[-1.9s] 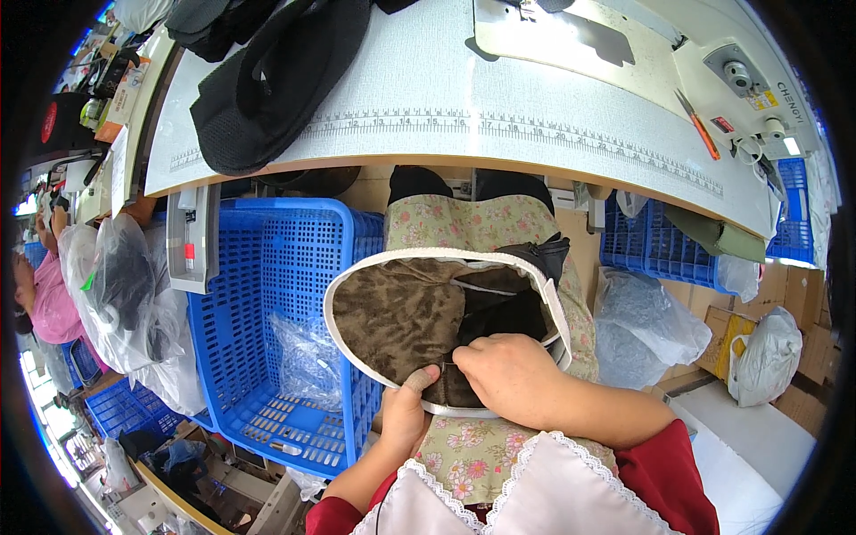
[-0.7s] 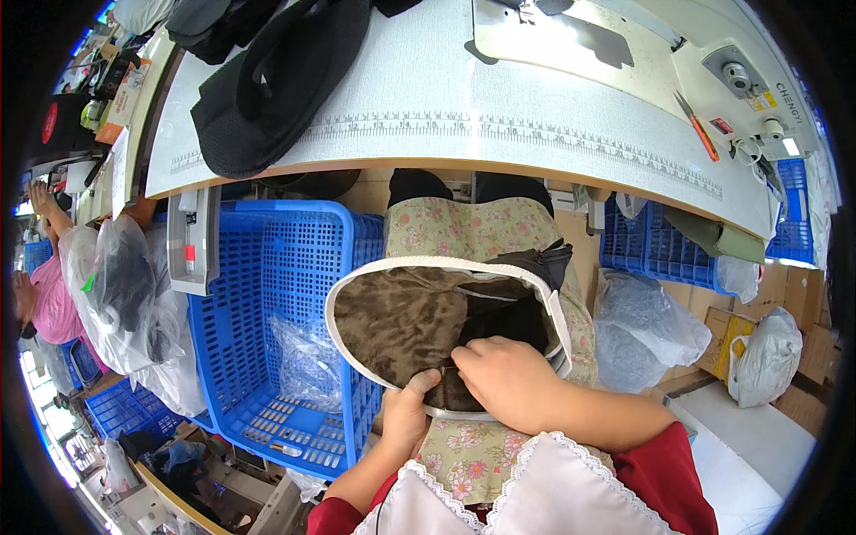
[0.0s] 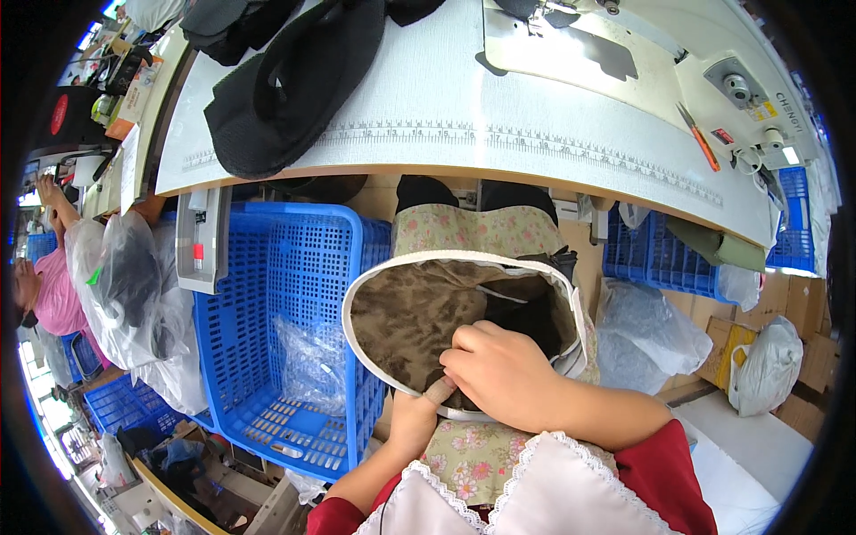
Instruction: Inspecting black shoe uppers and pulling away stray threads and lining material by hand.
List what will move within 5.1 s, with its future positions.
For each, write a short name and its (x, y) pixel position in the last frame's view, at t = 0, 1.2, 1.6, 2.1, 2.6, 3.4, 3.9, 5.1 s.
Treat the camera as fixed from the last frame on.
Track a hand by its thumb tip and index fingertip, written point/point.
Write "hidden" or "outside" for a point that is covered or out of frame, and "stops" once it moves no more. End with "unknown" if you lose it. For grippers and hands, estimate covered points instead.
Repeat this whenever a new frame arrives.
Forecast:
left hand: (452, 379)/(445, 352) (440, 378)/(434, 353) (441, 376)/(430, 346) (441, 377)/(429, 345) (441, 376)/(431, 348) (440, 375)/(436, 351) (441, 378)/(433, 349) (456, 379)/(446, 352)
right hand: (458, 375)/(461, 368) (490, 375)/(489, 362) (481, 379)/(486, 373) (484, 378)/(485, 373) (484, 379)/(480, 373) (481, 376)/(477, 371) (474, 375)/(473, 371) (447, 382)/(450, 375)

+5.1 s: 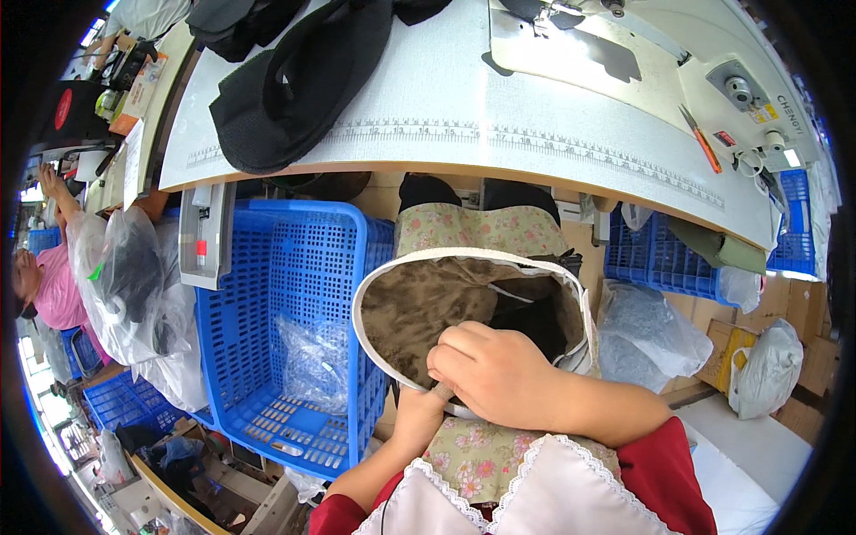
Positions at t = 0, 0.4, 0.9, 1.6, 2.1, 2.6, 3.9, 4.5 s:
left hand: (459, 378)/(449, 351) (452, 373)/(442, 344) (446, 373)/(436, 343) stops
right hand: (450, 379)/(454, 373) (532, 327)/(523, 326) (576, 321)/(565, 315) (485, 378)/(489, 373) (481, 375)/(487, 371) (484, 379)/(480, 370) stops

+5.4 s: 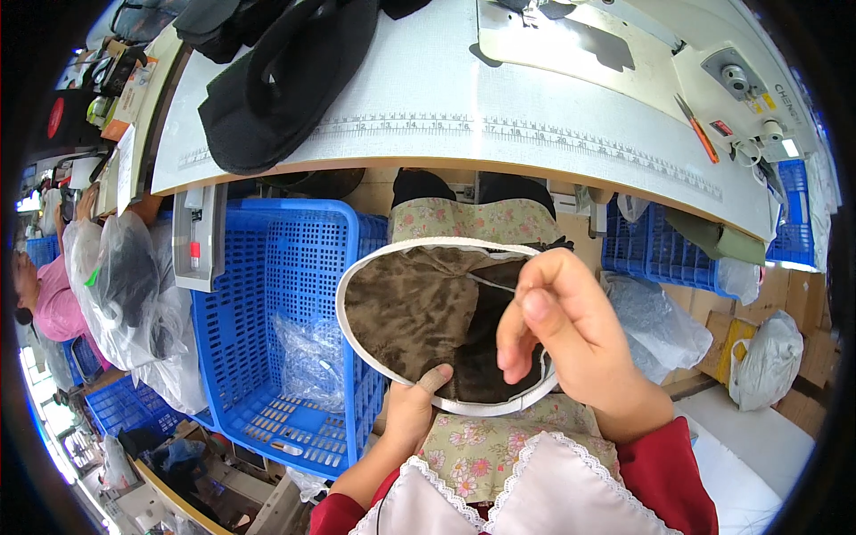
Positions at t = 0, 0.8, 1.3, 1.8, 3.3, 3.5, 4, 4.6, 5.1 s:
black shoe upper with brown fleece lining and white edge: (455, 325) (451, 314) (453, 317) (452, 318) (454, 321) (456, 321) (457, 322) (457, 317) (469, 313)
right hand: (531, 296)/(520, 301) (486, 365)/(496, 358) (481, 372)/(488, 368) (476, 374)/(482, 369) (479, 381)/(475, 369) (480, 380)/(474, 368) (479, 380)/(473, 368) (478, 376)/(481, 369) (463, 370)/(464, 364)

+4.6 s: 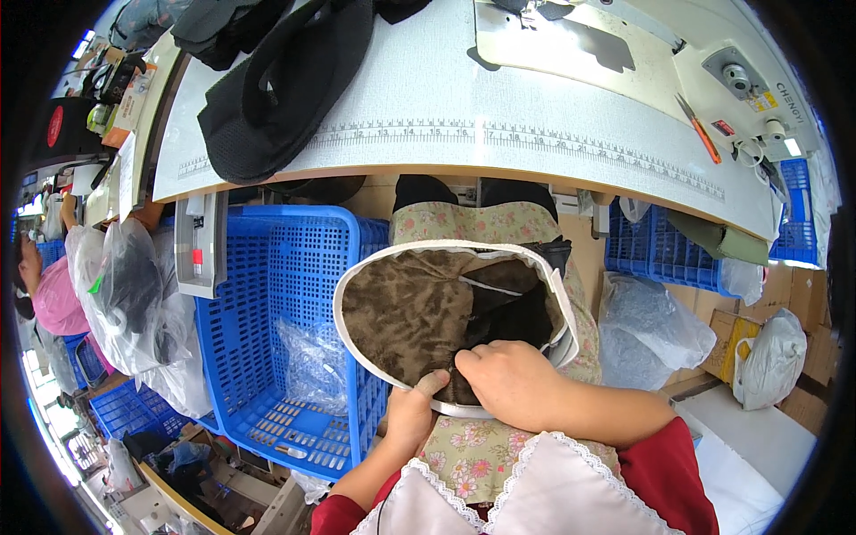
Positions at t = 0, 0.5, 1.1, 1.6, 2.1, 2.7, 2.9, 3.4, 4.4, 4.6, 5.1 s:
left hand: (444, 378)/(434, 347) (461, 381)/(451, 351) (449, 375)/(434, 341) (439, 373)/(427, 341) (434, 372)/(427, 343) (436, 372)/(431, 347) (437, 374)/(430, 347) (437, 376)/(428, 345) stops
right hand: (477, 381)/(480, 375) (461, 377)/(461, 370) (509, 332)/(509, 335) (538, 313)/(532, 317) (487, 370)/(488, 356) (478, 379)/(485, 378) (478, 380)/(485, 376) (480, 376)/(482, 372) stops

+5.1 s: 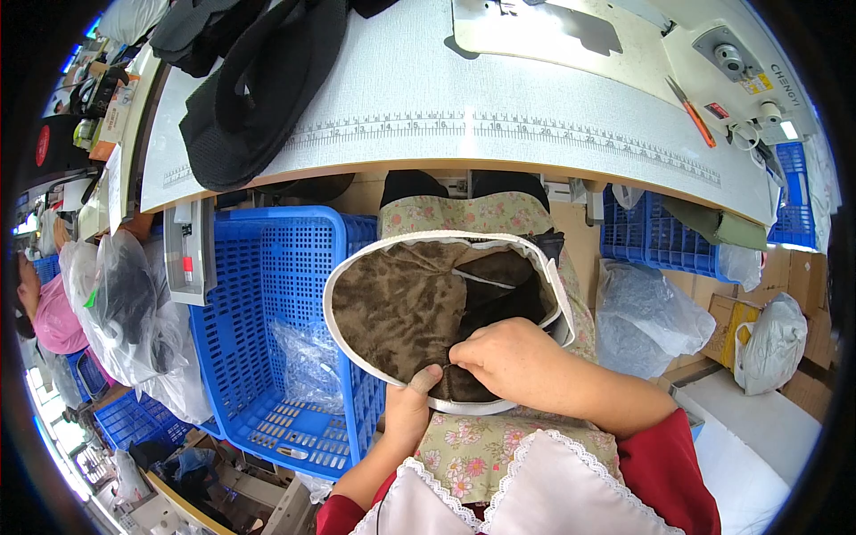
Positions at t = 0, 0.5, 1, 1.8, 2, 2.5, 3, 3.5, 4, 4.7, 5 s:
right hand: (470, 367)/(473, 367) (476, 367)/(480, 362) (450, 374)/(451, 367) (525, 316)/(519, 317) (545, 288)/(537, 290) (560, 291)/(556, 292) (557, 312)/(559, 310) (472, 355)/(476, 351) (457, 365)/(458, 360) (453, 357)/(457, 356) (486, 334)/(488, 329)

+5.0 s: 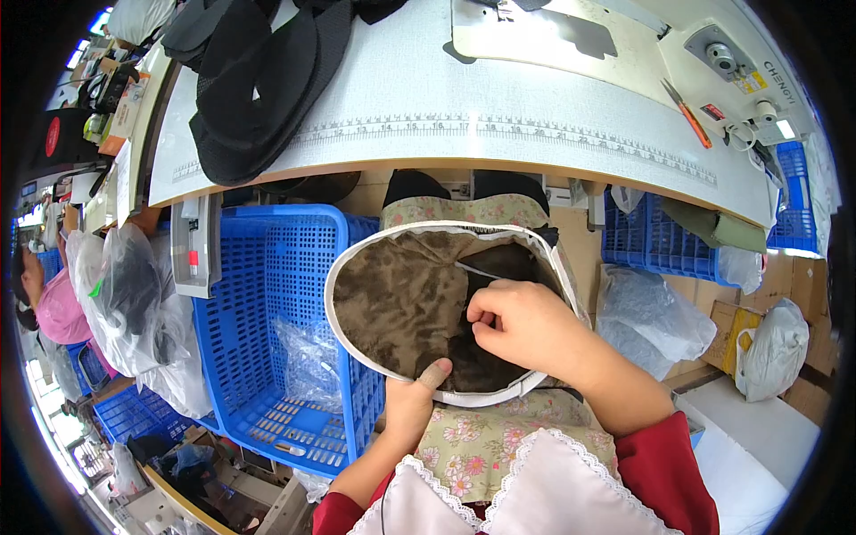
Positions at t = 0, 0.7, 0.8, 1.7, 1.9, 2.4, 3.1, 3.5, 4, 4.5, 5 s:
thin metal sewing needle: hidden hidden hidden hidden hidden (468, 309) hidden hidden (429, 340) hidden hidden
right hand: (481, 329)/(483, 324) (484, 335)/(487, 331) (485, 331)/(489, 329) (499, 309)/(482, 292) (506, 317)/(488, 312) (489, 331)/(481, 320) (461, 355)/(467, 347) (450, 355)/(455, 347) (464, 333)/(465, 331) (466, 354)/(472, 346) (453, 343)/(456, 334)

